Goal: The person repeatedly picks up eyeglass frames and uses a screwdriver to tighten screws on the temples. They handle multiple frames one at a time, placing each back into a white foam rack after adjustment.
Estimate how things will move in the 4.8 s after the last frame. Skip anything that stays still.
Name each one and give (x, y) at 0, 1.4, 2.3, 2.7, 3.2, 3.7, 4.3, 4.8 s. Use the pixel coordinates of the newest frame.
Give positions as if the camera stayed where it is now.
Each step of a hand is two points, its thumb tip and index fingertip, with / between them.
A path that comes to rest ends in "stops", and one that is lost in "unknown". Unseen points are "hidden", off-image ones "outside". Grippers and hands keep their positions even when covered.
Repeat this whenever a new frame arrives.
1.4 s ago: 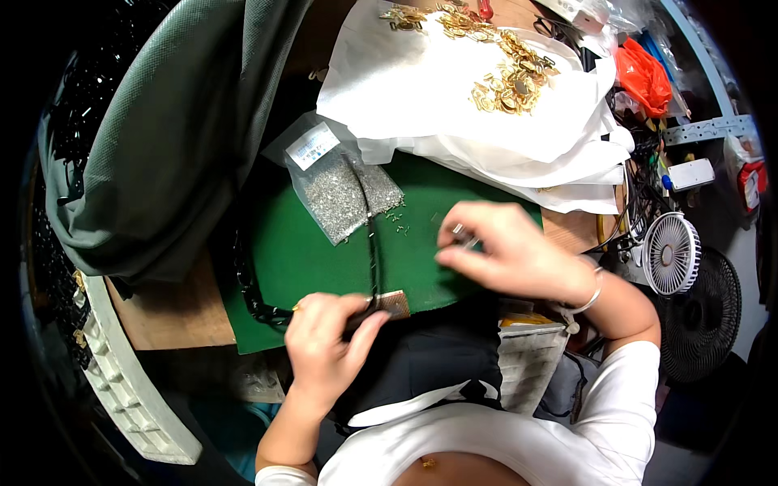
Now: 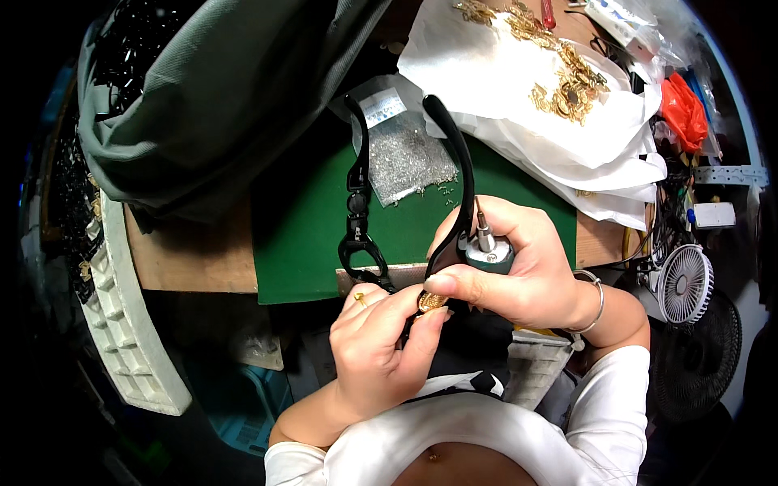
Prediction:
black eyeglass frame: (374, 270) (440, 343) (435, 366) (437, 364) (441, 370) (451, 341) (430, 359) (439, 360)
electric screwdriver: (487, 250) (472, 221) (457, 321) (459, 324) (498, 250) (471, 212) (452, 321) (455, 332)
gold temple ornament: (432, 300) (374, 291) (380, 294) (373, 302) (364, 313) (382, 288) (374, 285) (386, 291)
left hand: (435, 307)/(433, 288) (357, 276)/(397, 250) (370, 275)/(408, 264) (372, 274)/(411, 263) (333, 270)/(375, 297) (355, 291)/(397, 260) (360, 280)/(404, 255) (379, 278)/(419, 255)
right hand: (434, 288)/(441, 256) (476, 239)/(459, 209) (434, 300)/(403, 298) (433, 296)/(410, 302) (487, 260)/(475, 236) (483, 225)/(473, 201) (425, 301)/(402, 308) (426, 300)/(409, 299)

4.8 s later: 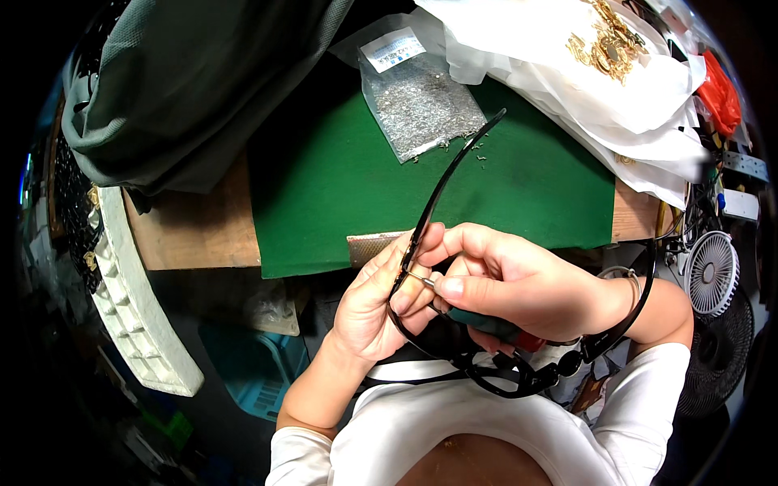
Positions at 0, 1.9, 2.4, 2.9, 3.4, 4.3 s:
black eyeglass frame: (464, 362) (299, 228) stops
black eyeglass frame: hidden hidden (199, 395) (419, 274) (419, 252) (387, 296)
electric screwdriver: (483, 318) (589, 124) (609, 45) (646, 57) (555, 259) hidden
gold temple ornament: (400, 273) (329, 143) stops
gold temple ornament: hidden hidden hidden hidden (486, 275) (314, 300)
right hand: (449, 281)/(429, 274) (574, 129)/(567, 121) (598, 57)/(605, 53) (632, 48)/(636, 48) (486, 286)/(509, 250) (475, 208)/(481, 143)

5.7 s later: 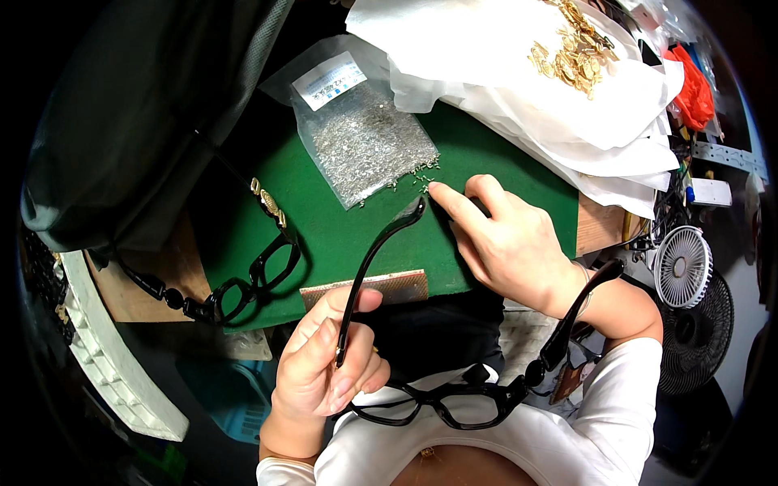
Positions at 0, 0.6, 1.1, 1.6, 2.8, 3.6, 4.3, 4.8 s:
black eyeglass frame: (428, 396) (427, 406) (428, 403) (438, 404) (445, 390) (410, 342) (408, 329) (376, 315)
electric screwdriver: hidden (444, 353) (451, 360) (480, 231) (459, 355) (526, 238) (601, 69) (579, 63)
gold temple ornament: (339, 356) hidden hidden (350, 370) (365, 310) (326, 282) hidden hidden
left hand: (317, 317)/(371, 291) (327, 311)/(377, 285) (341, 301)/(390, 279) (330, 313)/(366, 349) (344, 298)/(399, 264) (313, 272)/(350, 240) (443, 384)/(390, 377) (432, 368)/(424, 342)
right hand: (470, 228)/(446, 191) (410, 351)/(377, 339) (412, 345)/(393, 331) (482, 241)/(466, 209) (432, 342)/(399, 338) (510, 211)/(494, 204) (580, 72)/(584, 71) (568, 82)/(579, 83)

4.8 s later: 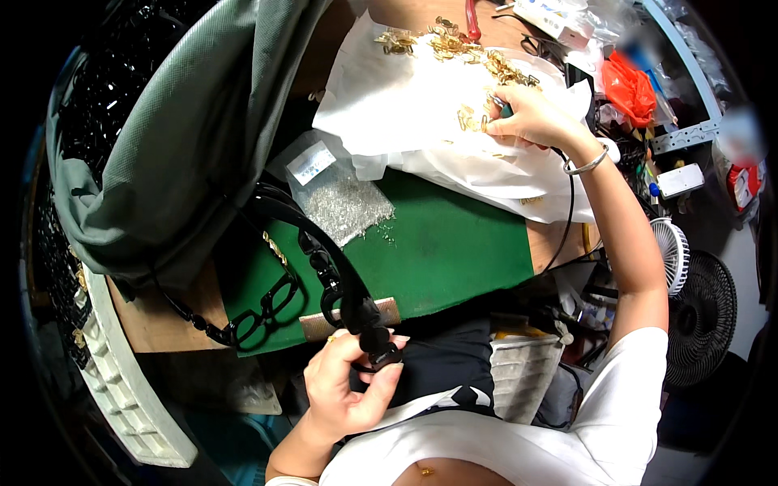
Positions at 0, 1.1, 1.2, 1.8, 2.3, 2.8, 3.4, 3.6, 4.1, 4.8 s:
black eyeglass frame: (349, 318) (354, 315) (353, 316) (341, 347) (404, 387) (396, 403) (403, 404) (408, 405) (401, 379) (399, 390)
electric screwdriver: (504, 109) (438, 290) (437, 290) (412, 250) (408, 290) (402, 348) (415, 359) (418, 356) (412, 256) (417, 337)
gold temple ornament: hidden (397, 338) (394, 340) (299, 380) (330, 366) hidden hidden hidden (335, 345) (338, 334)
left hand: (396, 360)/(385, 336) (401, 345)/(404, 328) (396, 347)/(398, 331) (308, 394)/(286, 336) (313, 340)/(343, 351) (320, 327)/(356, 309) (331, 324)/(364, 306) (334, 316)/(367, 303) (318, 351)/(357, 304) (326, 322)/(360, 294)
right hand: (497, 128)/(508, 126) (394, 335)/(394, 302) (396, 338)/(387, 293) (424, 261)/(412, 239) (426, 263)/(402, 238) (385, 353)/(358, 349) (383, 345)/(372, 339) (388, 348)/(371, 334) (425, 263)/(415, 244) (398, 331)/(381, 333)

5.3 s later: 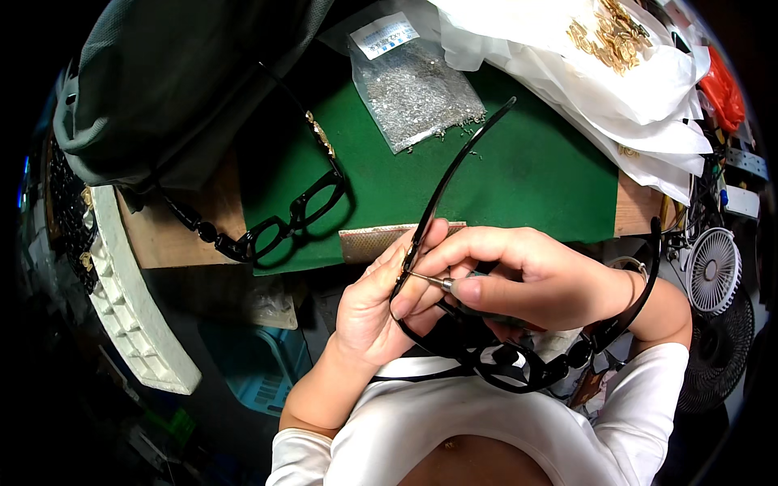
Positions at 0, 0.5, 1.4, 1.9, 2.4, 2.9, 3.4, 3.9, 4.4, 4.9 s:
black eyeglass frame: (293, 222) (293, 222) (293, 222) (204, 286) (95, 311) hidden hidden hidden hidden hidden
black eyeglass frame: (472, 357) (472, 349) (292, 242) (264, 290) (112, 293) hidden hidden hidden hidden hidden
black eyeglass frame: hidden hidden hidden hidden hidden hidden hidden hidden (143, 377) (390, 249)
electric screwdriver: (492, 304) (492, 311) (517, 191) (603, 101) (644, 51) (633, 63) (597, 179) (561, 168) (577, 185) (541, 258)
gold temple ornament: (320, 135) (320, 135) (320, 135) (261, 247) (91, 293) hidden hidden hidden hidden hidden
gold temple ornament: (405, 265) (407, 260) (345, 170) (302, 246) (101, 278) hidden hidden hidden hidden hidden
gold temple ornament: hidden hidden hidden hidden hidden hidden (537, 201) (515, 194) (528, 217) (453, 292)
left hand: (393, 249)/(440, 220) (398, 244)/(442, 215) (322, 249)/(260, 201) (271, 310)/(281, 279) (122, 308)/(114, 299) (113, 266)/(94, 242) unknown
right hand: (463, 288)/(434, 282) (460, 273)/(446, 270) (498, 204)/(494, 182) (588, 58)/(595, 53) (627, 45)/(628, 43) (598, 54)/(604, 53) (546, 179)/(555, 171) (521, 176)/(525, 170) (530, 192)/(535, 187) (478, 281)/(488, 258)

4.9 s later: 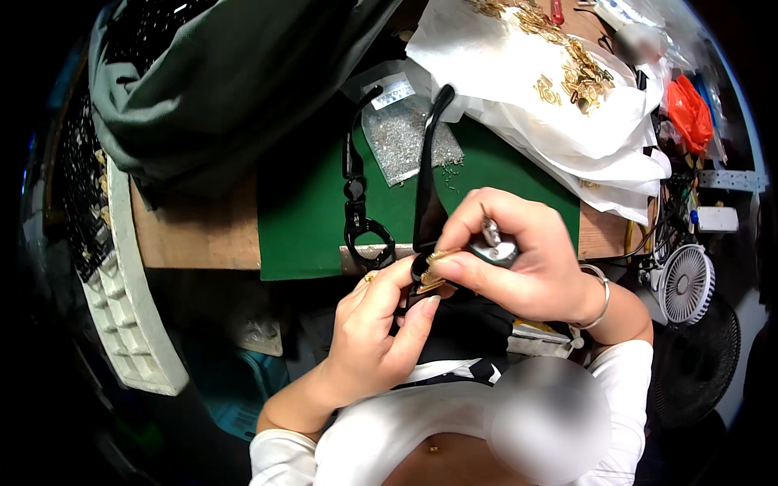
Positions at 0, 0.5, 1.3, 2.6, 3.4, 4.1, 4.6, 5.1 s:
black eyeglass frame: (387, 253) (385, 252) (367, 273) (445, 329) (447, 323) (441, 320) (432, 335) (438, 340)
electric screwdriver: (494, 248) (484, 224) (502, 202) (484, 204) (483, 203) (489, 199) (474, 260) (465, 299)
gold temple ornament: (433, 273) (426, 272) (285, 294) (377, 272) (377, 265) (371, 265) hidden hidden
left hand: (432, 298)/(430, 256) (427, 279)/(435, 260) (264, 282)/(279, 246) (366, 250)/(404, 229) (368, 244)/(403, 220) (362, 240)/(402, 222) (365, 244)/(403, 225) (377, 249)/(421, 238)
right hand: (450, 264)/(457, 250) (439, 264)/(451, 232) (495, 216)/(492, 181) (482, 223)/(458, 186) (478, 218)/(465, 188) (480, 217)/(463, 185) (462, 262)/(428, 239) (432, 273)/(415, 277)

